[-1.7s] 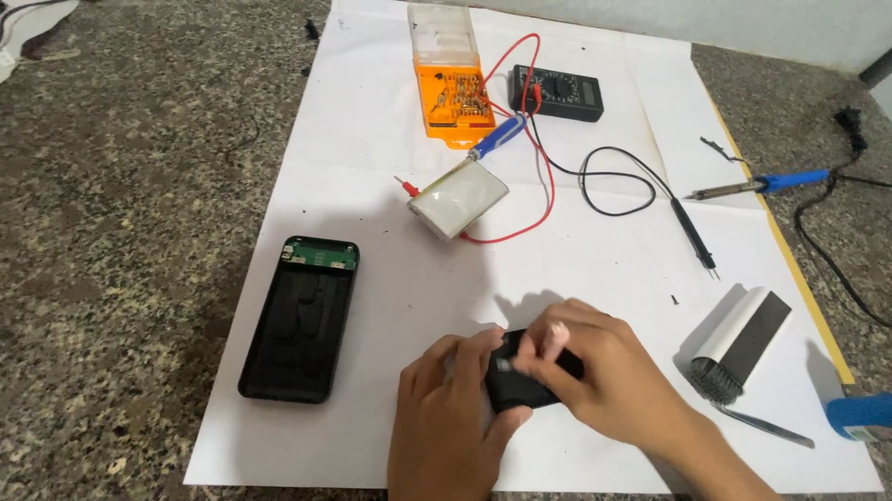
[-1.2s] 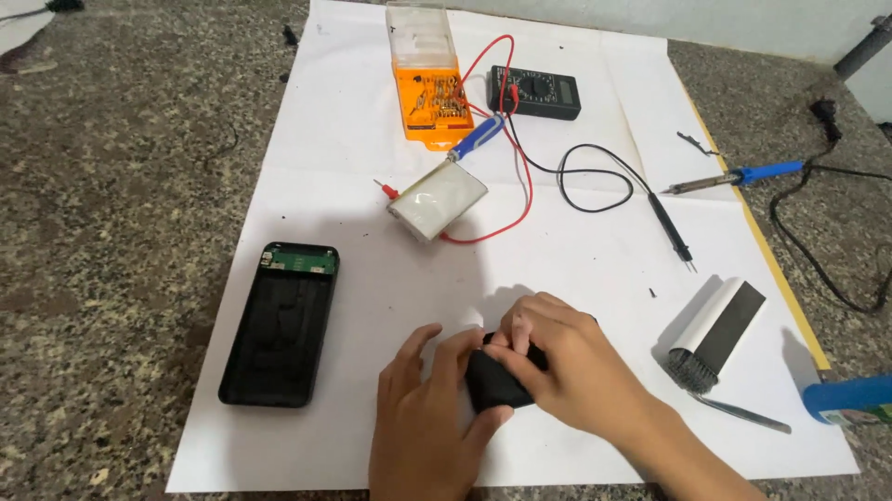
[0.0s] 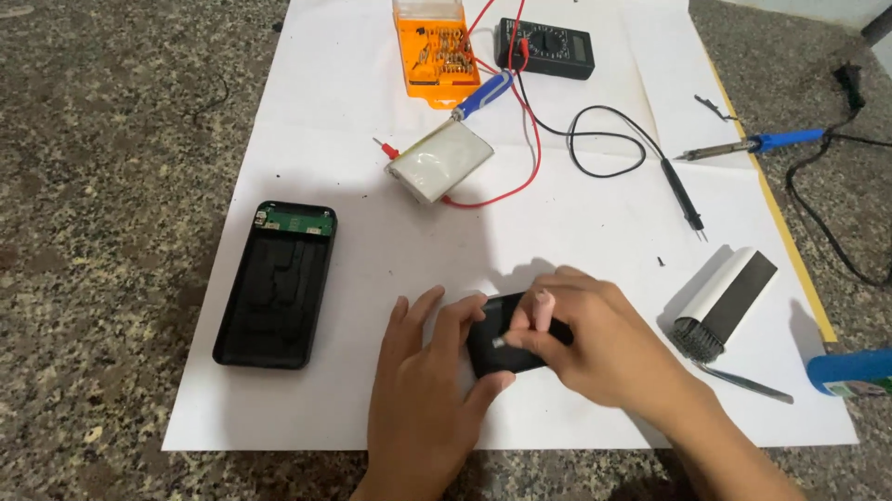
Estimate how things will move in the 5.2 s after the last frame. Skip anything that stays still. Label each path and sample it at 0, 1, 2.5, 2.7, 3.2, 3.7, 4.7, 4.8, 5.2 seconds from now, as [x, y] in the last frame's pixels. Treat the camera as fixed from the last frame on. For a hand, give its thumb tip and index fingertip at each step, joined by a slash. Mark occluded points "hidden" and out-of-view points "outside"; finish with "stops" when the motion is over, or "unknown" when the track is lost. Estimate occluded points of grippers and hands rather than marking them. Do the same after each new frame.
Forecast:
pink pen-shaped cleaning tool: [541, 313] [554, 304] [565, 327] [554, 320] [604, 293] [554, 300] [582, 327] [573, 323] [623, 266]
left hand: [510, 373]/[481, 308] [518, 381]/[480, 314] [512, 378]/[480, 311] [510, 380]/[483, 308] [516, 379]/[484, 326] [518, 377]/[480, 307] [505, 381]/[481, 330] [504, 383]/[483, 320] [507, 386]/[482, 320]
right hand: [505, 332]/[549, 343] [513, 324]/[556, 339] [530, 354]/[563, 358] [525, 327]/[541, 345] [557, 315]/[596, 327] [532, 303]/[560, 319] [546, 351]/[570, 356] [544, 336]/[556, 351] [570, 280]/[577, 298]

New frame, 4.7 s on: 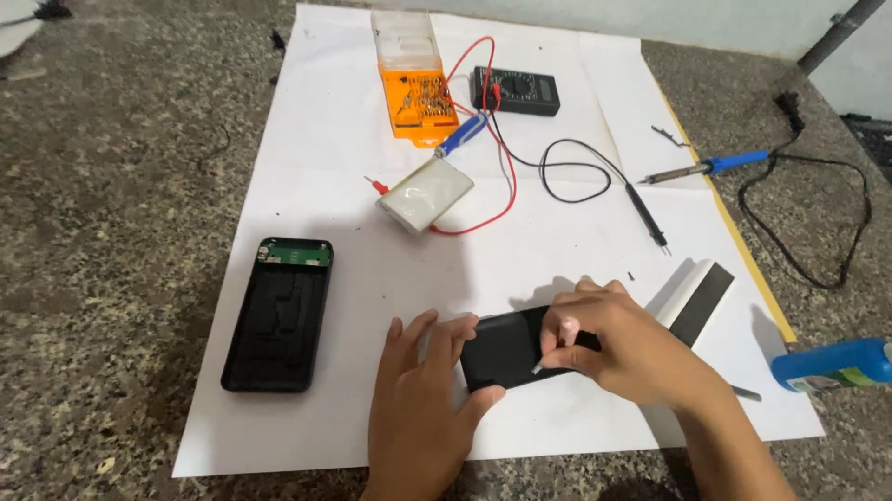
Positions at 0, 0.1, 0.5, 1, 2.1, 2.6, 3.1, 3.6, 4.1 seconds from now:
flat black power bank cover: [524, 345] [521, 348] [531, 344] [535, 328] [422, 183] [426, 192] stops
black power bank body with circuit board and built-in cables: [279, 315] [279, 315] [279, 315] [279, 315] [279, 315] [279, 315] [283, 321] [466, 384] [492, 385]
pink pen-shaped cleaning tool: [566, 335] [557, 332] [598, 278] [661, 243] [702, 261] [713, 269] [676, 277] [670, 271] [663, 285]
left hand: [500, 389]/[474, 343] [498, 391]/[476, 334] [502, 395]/[475, 333] [528, 373]/[476, 304] [425, 209]/[362, 177] [423, 227]/[327, 176] [324, 351]/[213, 274] [389, 428]/[489, 364] [451, 374]/[539, 384]
right hand: [535, 359]/[557, 362] [532, 346]/[544, 359] [552, 293]/[559, 309] [637, 234]/[646, 278] [670, 242]/[650, 219] [684, 234]/[655, 234] [642, 248]/[609, 253] [659, 236]/[604, 245] [704, 223]/[607, 219]

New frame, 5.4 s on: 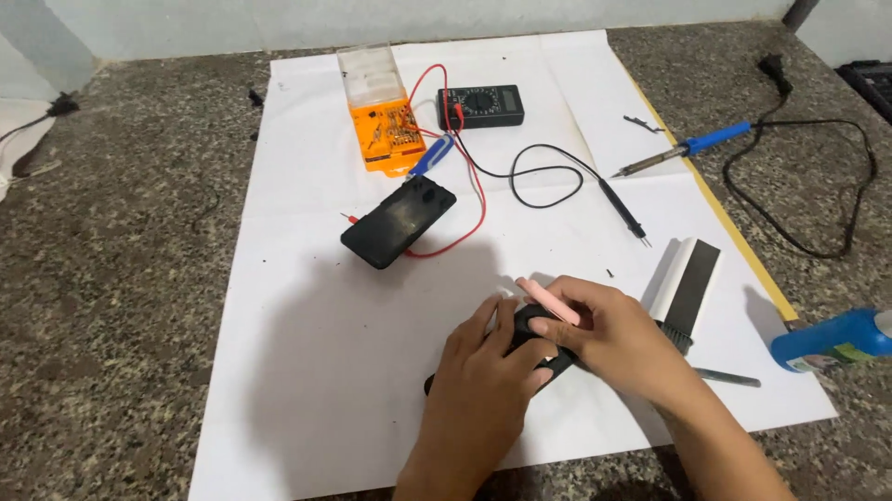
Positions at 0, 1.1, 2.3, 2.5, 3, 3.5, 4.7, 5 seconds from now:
pink pen-shaped cleaning tool: [552, 303] [556, 299] [644, 328] [634, 329] [627, 327] [617, 344] [605, 339] [594, 342]
left hand: [541, 373]/[542, 347] [542, 376]/[538, 349] [486, 434]/[464, 441] [486, 433]/[466, 436] [493, 427]/[472, 433] [486, 417]/[472, 431] [476, 415]/[470, 432] [471, 413]/[465, 433]
right hand: [531, 320]/[538, 328] [563, 325]/[543, 327] [584, 340]/[594, 324] [580, 337]/[586, 330] [581, 339]/[588, 336] [578, 342]/[580, 334] [561, 349]/[565, 344] [551, 350]/[556, 341]

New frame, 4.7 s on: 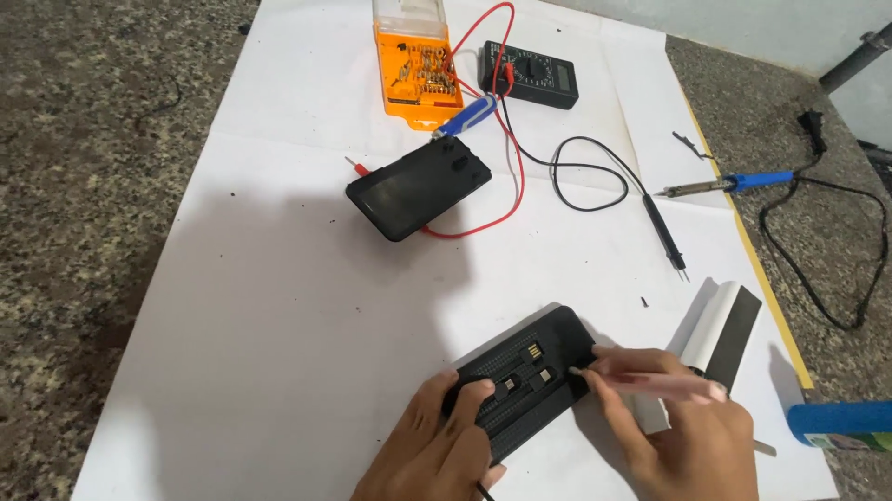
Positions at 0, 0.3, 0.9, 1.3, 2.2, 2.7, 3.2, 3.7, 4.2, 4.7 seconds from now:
pink pen-shaped cleaning tool: [655, 383] [651, 387] [644, 405] [656, 397] [663, 390] [656, 394] [650, 391] [652, 389] [646, 344] [620, 327]
left hand: [487, 449]/[472, 465] [485, 447]/[469, 468] [490, 450]/[467, 468] [480, 444]/[464, 467] [492, 455]/[471, 469] [491, 467]/[475, 469] [487, 464]/[484, 433] [483, 454]/[475, 464] [485, 456]/[477, 458] [478, 447]/[467, 470]
right hand: [597, 383]/[601, 376] [594, 385]/[598, 374] [585, 390]/[598, 397] [604, 375]/[616, 379] [604, 366]/[616, 381] [593, 377]/[599, 383] [587, 381]/[605, 394] [603, 375]/[599, 372] [603, 360]/[611, 352] [584, 370]/[585, 356]

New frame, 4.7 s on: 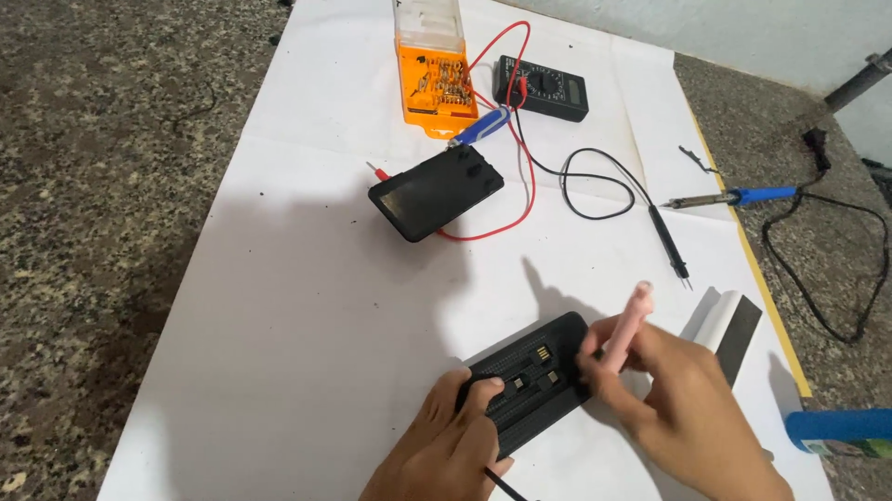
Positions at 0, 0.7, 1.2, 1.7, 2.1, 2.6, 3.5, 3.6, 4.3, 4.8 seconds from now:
pink pen-shaped cleaning tool: [624, 330] [668, 332] [634, 332] [664, 342] [631, 351] [637, 354] [648, 347] [659, 345] [653, 358] [651, 351]
right hand: [589, 369]/[590, 357] [614, 356]/[631, 365] [594, 366]/[596, 359] [611, 359]/[625, 351] [595, 363]/[603, 358] [601, 364]/[616, 378] [597, 363]/[617, 361] [602, 361]/[620, 371] [588, 368]/[613, 384] [588, 369]/[604, 373]

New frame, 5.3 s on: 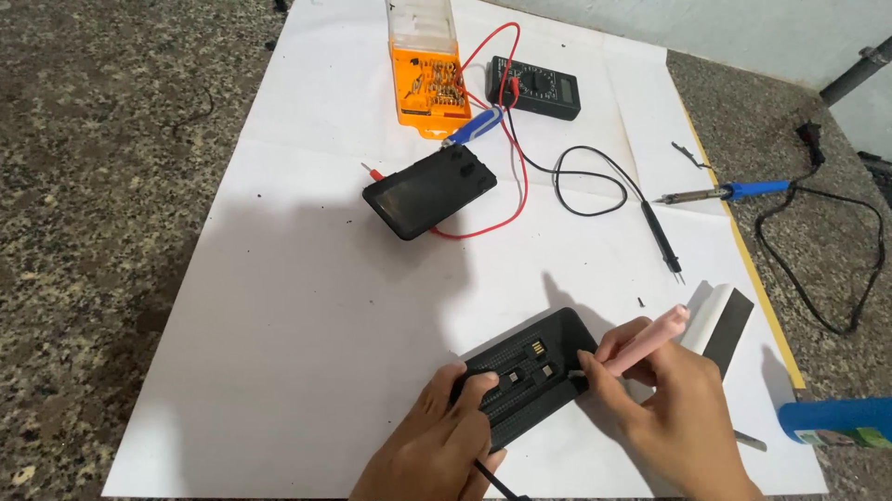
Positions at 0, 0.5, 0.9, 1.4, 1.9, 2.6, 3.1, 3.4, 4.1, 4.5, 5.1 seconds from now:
pink pen-shaped cleaning tool: [643, 344] [634, 347] [634, 350] [639, 347] [637, 342] [656, 336] [693, 342] [671, 355] [654, 356] stops
right hand: [583, 362]/[602, 369] [583, 365]/[599, 362] [578, 373]/[594, 366] [584, 364]/[599, 368] [582, 360]/[601, 371] [595, 356]/[610, 355] [628, 344]/[629, 351] [604, 365]/[598, 360] [600, 362]/[606, 376] [599, 370]/[607, 377] [598, 361]/[611, 366]

